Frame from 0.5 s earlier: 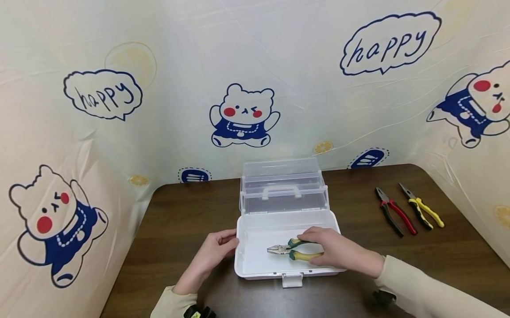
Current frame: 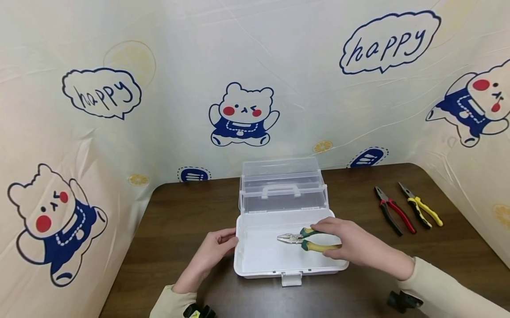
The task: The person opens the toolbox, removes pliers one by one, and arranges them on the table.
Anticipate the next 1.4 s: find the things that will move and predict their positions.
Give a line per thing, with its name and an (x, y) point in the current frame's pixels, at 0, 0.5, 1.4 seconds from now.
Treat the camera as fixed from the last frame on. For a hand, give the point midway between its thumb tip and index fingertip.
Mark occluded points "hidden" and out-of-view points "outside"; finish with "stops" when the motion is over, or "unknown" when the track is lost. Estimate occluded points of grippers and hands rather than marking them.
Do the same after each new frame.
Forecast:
green and yellow pliers: (307, 240) (336, 222) (359, 206)
right hand: (309, 242) (338, 227) (358, 215)

